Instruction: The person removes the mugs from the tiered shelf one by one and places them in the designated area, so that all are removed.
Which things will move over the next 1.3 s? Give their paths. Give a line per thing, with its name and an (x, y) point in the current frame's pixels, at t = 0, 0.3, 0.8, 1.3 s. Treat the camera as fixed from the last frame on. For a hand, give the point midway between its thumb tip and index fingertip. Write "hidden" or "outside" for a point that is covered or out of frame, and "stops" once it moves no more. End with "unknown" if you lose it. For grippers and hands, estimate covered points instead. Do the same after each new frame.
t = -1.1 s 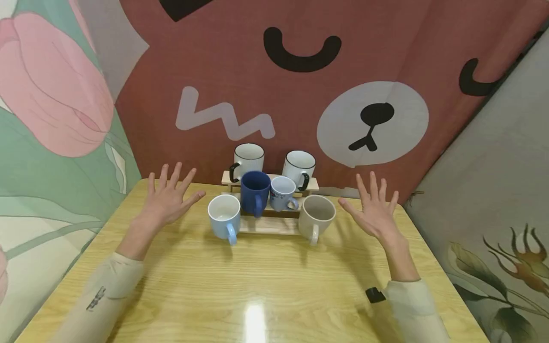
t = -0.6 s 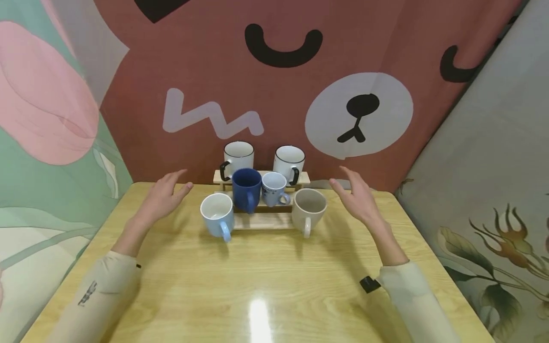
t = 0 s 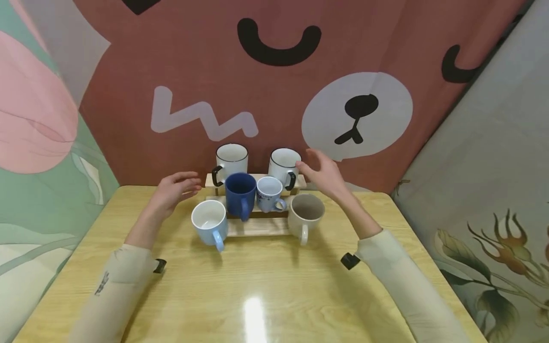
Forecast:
right hand: (305, 156) (297, 153) (289, 159) (289, 159)

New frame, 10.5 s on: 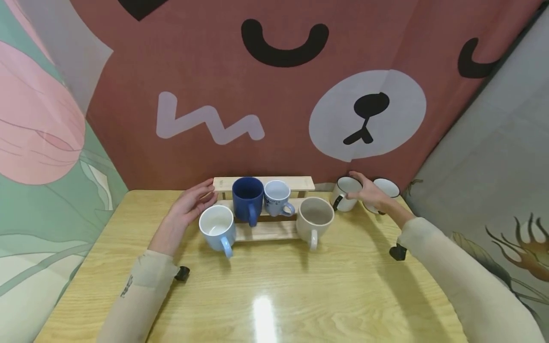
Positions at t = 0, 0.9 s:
right hand: (350, 183) (326, 167)

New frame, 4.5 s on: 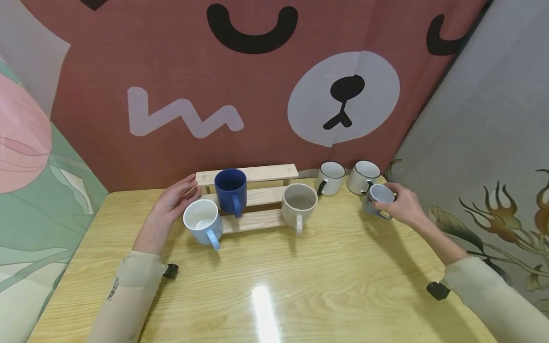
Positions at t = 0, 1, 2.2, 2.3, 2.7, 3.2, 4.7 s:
dark blue mug: (231, 191) (231, 191) (231, 191) (231, 191) (231, 191) (231, 191) (239, 180)

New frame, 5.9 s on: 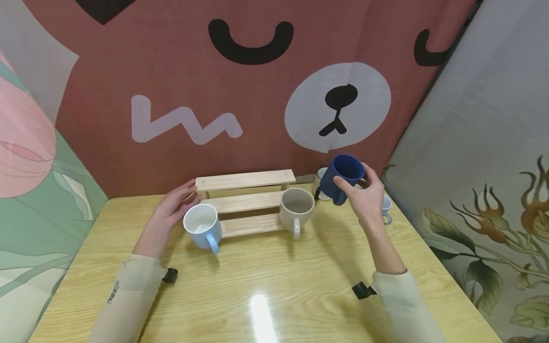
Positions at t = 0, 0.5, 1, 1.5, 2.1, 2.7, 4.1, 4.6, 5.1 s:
dark blue mug: (341, 177) (346, 197) stops
beige mug: (296, 210) (296, 210) (296, 210) (296, 210) (296, 210) (296, 207) (326, 196) (319, 203) (317, 205)
right hand: (346, 170) (350, 191) (349, 197) (350, 196) (343, 191) (302, 202) (328, 192) (322, 198) (321, 199)

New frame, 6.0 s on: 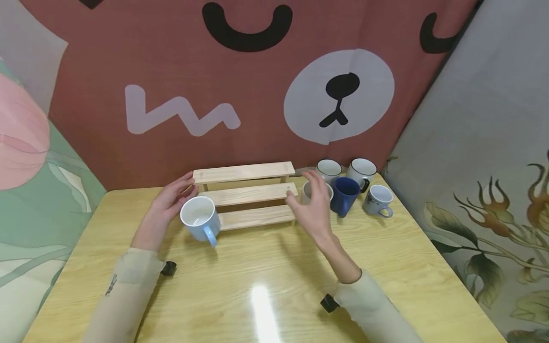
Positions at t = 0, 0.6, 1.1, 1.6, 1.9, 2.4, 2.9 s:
light blue mug with white interior: (200, 219) (200, 216) (200, 216) (215, 218) (257, 216) (353, 218) hidden
left hand: (193, 190) (190, 191) (192, 178) (193, 178) (193, 176) (190, 182) unknown
right hand: (294, 184) (203, 214) (199, 215) (214, 215) (257, 214) (360, 215) unknown

